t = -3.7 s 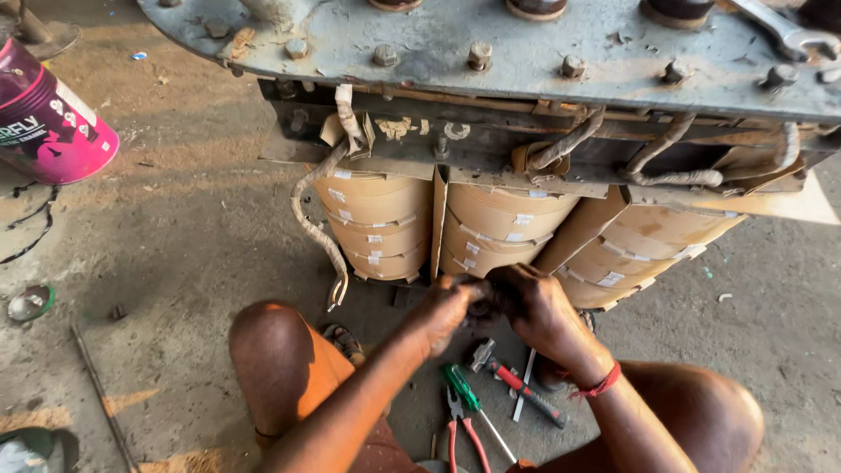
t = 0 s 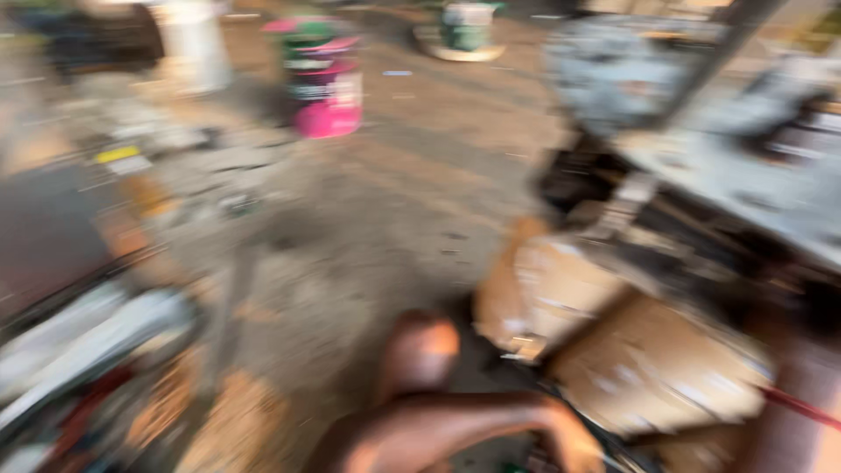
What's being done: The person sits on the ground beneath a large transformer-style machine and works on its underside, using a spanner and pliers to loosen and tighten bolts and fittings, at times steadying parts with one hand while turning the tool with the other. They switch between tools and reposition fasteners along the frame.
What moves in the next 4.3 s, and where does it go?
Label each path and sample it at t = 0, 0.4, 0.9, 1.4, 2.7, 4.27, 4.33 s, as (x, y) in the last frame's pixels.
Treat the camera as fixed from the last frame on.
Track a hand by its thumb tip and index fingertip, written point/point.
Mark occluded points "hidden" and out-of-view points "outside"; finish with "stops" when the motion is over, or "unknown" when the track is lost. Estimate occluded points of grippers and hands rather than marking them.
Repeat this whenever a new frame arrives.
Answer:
silver open-ended spanner: outside outside outside outside hidden outside (799, 415)
left hand: outside/(584, 468) outside outside outside (563, 471)/(559, 447) (754, 270)/(797, 282) (743, 273)/(795, 284)

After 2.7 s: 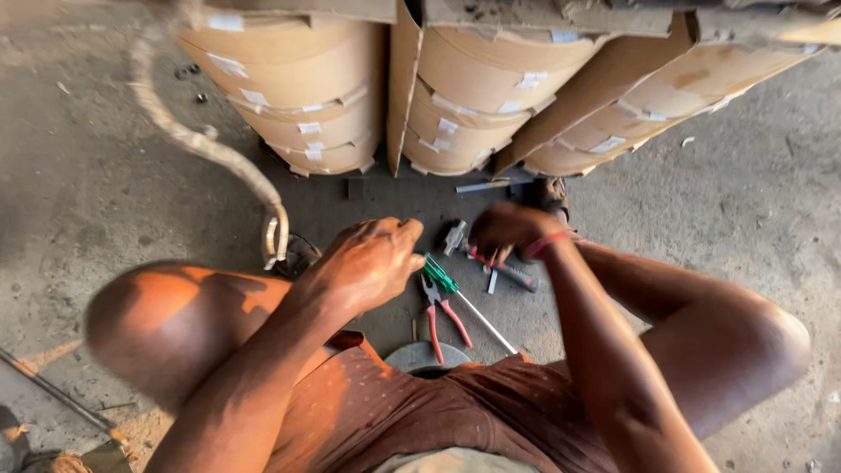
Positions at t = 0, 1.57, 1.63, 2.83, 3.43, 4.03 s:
silver open-ended spanner: hidden (686, 103) (600, 43) (585, 73) (563, 39) outside
left hand: (419, 264)/(406, 245) outside outside outside outside outside
right hand: (471, 242)/(467, 250) (645, 162)/(570, 186) (613, 95)/(551, 121) (646, 154)/(617, 129) (580, 1)/(530, 30) outside

